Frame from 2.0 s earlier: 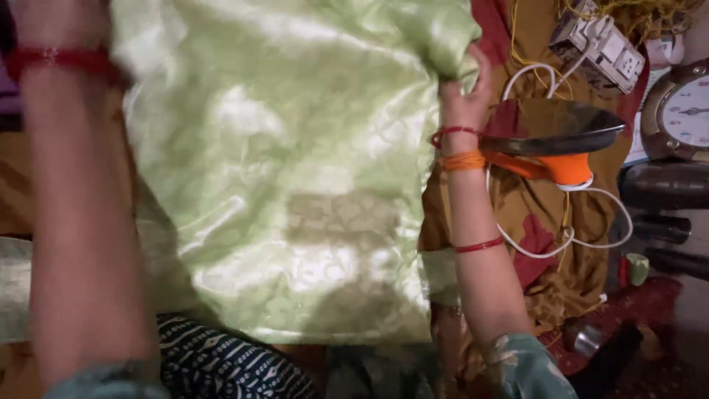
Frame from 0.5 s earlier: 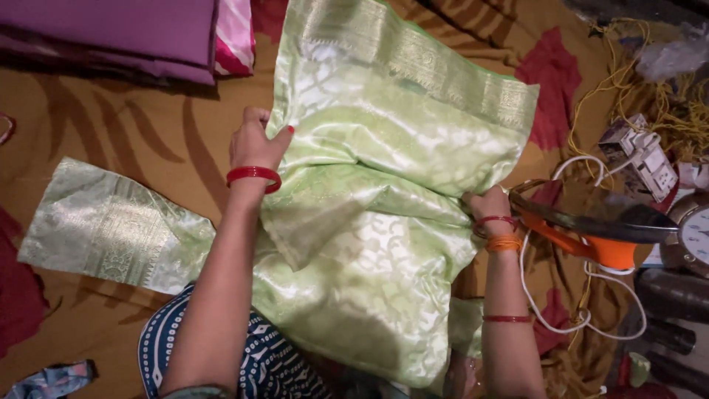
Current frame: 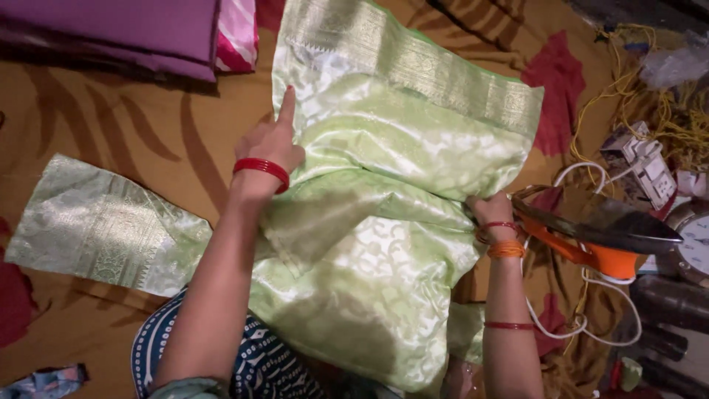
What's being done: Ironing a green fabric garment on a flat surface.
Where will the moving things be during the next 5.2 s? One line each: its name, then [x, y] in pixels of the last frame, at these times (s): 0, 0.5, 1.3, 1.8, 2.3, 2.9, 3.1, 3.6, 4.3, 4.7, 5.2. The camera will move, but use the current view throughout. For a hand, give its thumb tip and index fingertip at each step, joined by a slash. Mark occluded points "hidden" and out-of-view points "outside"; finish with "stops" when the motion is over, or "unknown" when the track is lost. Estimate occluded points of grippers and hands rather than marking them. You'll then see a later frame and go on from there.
light green satin garment: [374, 196] [374, 194] [373, 194] [375, 192] [377, 191] [388, 154] [382, 147] [375, 147] [363, 158] [362, 161] [370, 163]
left hand: [293, 148]/[290, 84] [304, 130]/[291, 67] [309, 46]/[319, 33] [311, 40]/[317, 33] [307, 121]/[264, 114] [312, 55]/[294, 19] [335, 88]/[320, 49] [346, 187]/[343, 145] [259, 131]/[246, 105] [268, 135]/[252, 95] [269, 184]/[246, 163]
right hand: [470, 198]/[479, 201] [470, 200]/[478, 197] [470, 200]/[480, 201] [469, 201]/[478, 204] [470, 198]/[477, 193] [600, 77]/[645, 66] [460, 144]/[496, 119] [440, 189]/[451, 167] [480, 181]/[488, 170] [464, 209]/[478, 171] [481, 210]/[491, 183]

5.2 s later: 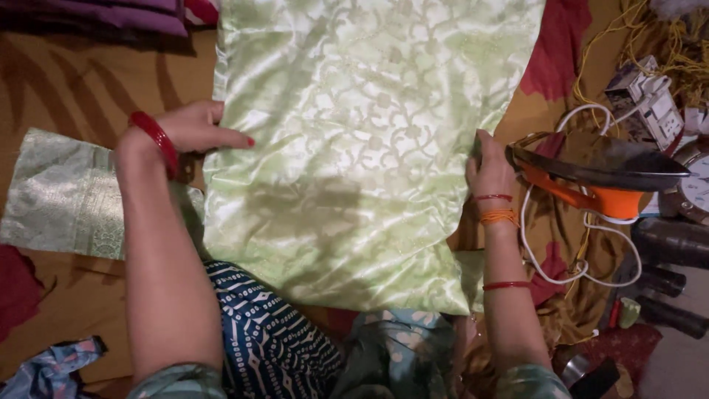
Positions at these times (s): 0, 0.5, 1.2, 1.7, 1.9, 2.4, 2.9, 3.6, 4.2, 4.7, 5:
orange and white electric iron: [598, 177] [598, 177] [598, 177] [598, 177] [598, 177] [598, 177] [598, 177] [568, 168] [361, 205] [338, 112] [333, 109]
left hand: [251, 145]/[225, 125] [241, 128]/[209, 115] [320, 151]/[302, 93] [310, 136]/[293, 68] [306, 102]/[285, 42] [304, 94]/[290, 41] [337, 173]/[329, 129] [337, 173]/[331, 130] [290, 163]/[285, 119] [224, 94]/[204, 40] [222, 108]/[202, 93]
right hand: [473, 159]/[482, 130] [427, 163]/[448, 133] [368, 163]/[379, 122] [361, 149]/[375, 107] [359, 126]/[369, 83] [408, 184]/[432, 153] [448, 198]/[472, 180] [581, 178]/[588, 170] [360, 196]/[366, 189] [342, 95]/[367, 90] [331, 89]/[359, 79]

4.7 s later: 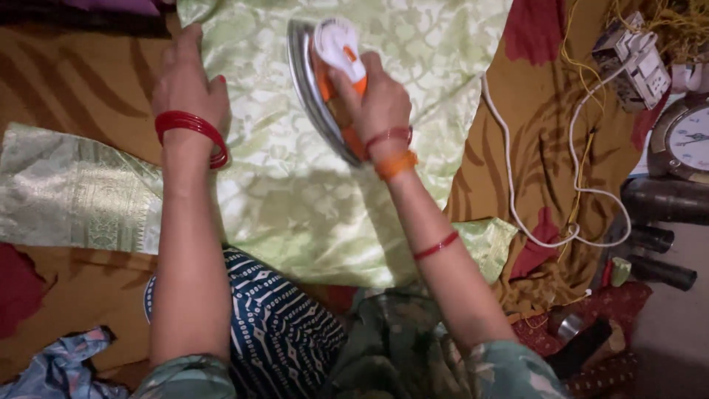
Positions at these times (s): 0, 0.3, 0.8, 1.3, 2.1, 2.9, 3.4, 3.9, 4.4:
orange and white electric iron: [332, 91] [327, 89] [292, 113] [284, 146] [254, 144] [249, 142] [277, 111] [301, 132] [311, 75]
left hand: [215, 80]/[189, 24] [214, 95]/[192, 80] [212, 90]/[198, 72] [197, 75]/[189, 71] [168, 73]/[168, 58] [154, 71]/[154, 61] [201, 79]/[190, 36] [227, 98]/[210, 58] [275, 117]/[254, 61]
right hand: [335, 73]/[360, 67] [324, 68]/[351, 55] [289, 104]/[318, 91] [280, 148]/[298, 112] [243, 156]/[263, 114] [237, 149]/[260, 110] [260, 106]/[290, 89] [292, 121]/[318, 115] [308, 55]/[335, 63]

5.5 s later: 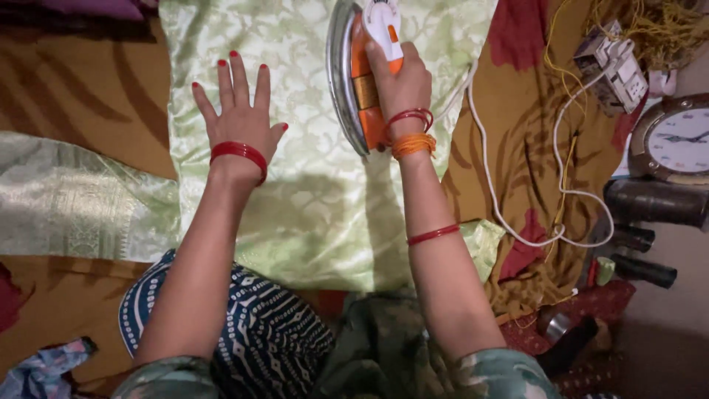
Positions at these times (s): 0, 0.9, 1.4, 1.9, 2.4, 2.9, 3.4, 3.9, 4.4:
light green satin garment: [316, 102] [316, 102] [316, 102] [316, 102] [316, 102] [316, 102] [329, 95] [322, 93] [346, 114]
orange and white electric iron: [368, 72] [396, 69] [382, 134] [386, 125] [385, 165] [404, 139] [413, 164] [415, 163] [432, 151]
left hand: [284, 124]/[258, 64] [279, 126]/[257, 65] [281, 127]/[260, 67] [287, 140]/[275, 99] [400, 154]/[382, 102] [400, 134]/[417, 71] [402, 169]/[426, 114] [405, 163]/[430, 111] [426, 150]/[464, 107]
right hand: [370, 44]/[388, 59] [402, 42]/[417, 56] [386, 118]/[403, 130] [389, 105]/[401, 108] [433, 175]/[437, 152] [421, 129]/[427, 129] [432, 127]/[430, 117] [424, 123]/[433, 127] [429, 126]/[451, 120]

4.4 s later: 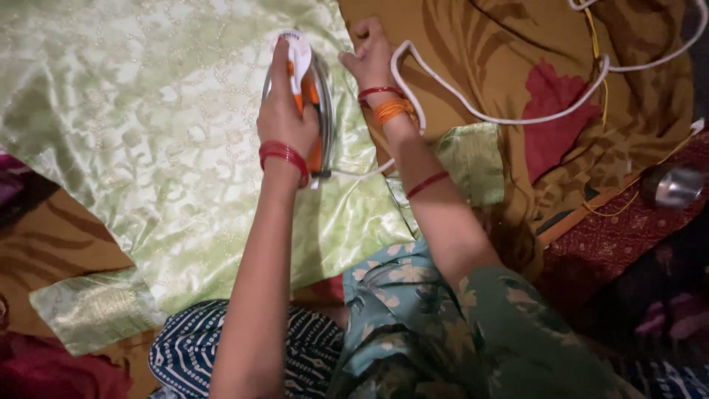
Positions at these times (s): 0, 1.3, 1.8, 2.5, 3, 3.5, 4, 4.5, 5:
orange and white electric iron: [297, 105] [301, 82] [288, 85] [307, 87] [291, 42] [291, 86] [270, 63] [244, 92] [235, 103]
left hand: [300, 105]/[279, 40] [219, 163]/[184, 145] [202, 195]/[168, 173] [199, 197]/[166, 174] [206, 195]/[170, 173] [201, 196]/[166, 172] [204, 194]/[168, 172] stops
right hand: [341, 57]/[357, 32] [276, 74]/[305, 25] [282, 73]/[290, 22] [306, 80]/[315, 53] [269, 16]/outside [283, 80]/[302, 54] [258, 54]/[267, 18] [236, 88]/[242, 52] [224, 98]/[235, 67]

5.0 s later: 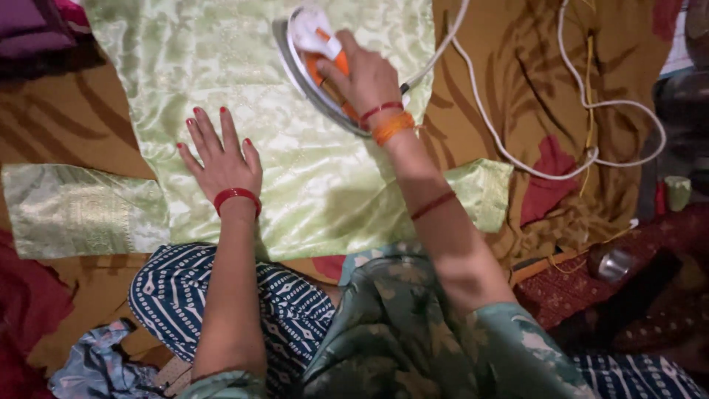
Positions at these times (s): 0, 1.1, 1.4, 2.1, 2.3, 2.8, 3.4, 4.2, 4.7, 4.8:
orange and white electric iron: [325, 72] [300, 105] [281, 58] [268, 112] [238, 79] [209, 39] [183, 66] [159, 75] [209, 122] [219, 117]
left hand: [246, 143]/[223, 108] [247, 143]/[224, 109] [247, 141]/[223, 107] [225, 125]/[181, 76] [212, 114]/[171, 62] [141, 84]/[93, 36] [132, 107]/[104, 72] [135, 104]/[110, 84] [148, 101]/[107, 40] [160, 101]/[131, 36]
right hand: [319, 64]/[340, 42] [291, 104]/[310, 75] [273, 53]/[294, 28] [262, 116]/[276, 86] [238, 78]/[254, 50] [196, 17]/outside [176, 62]/[199, 40] [156, 74]/[178, 48] [202, 124]/[226, 107] [215, 117]/[242, 110]

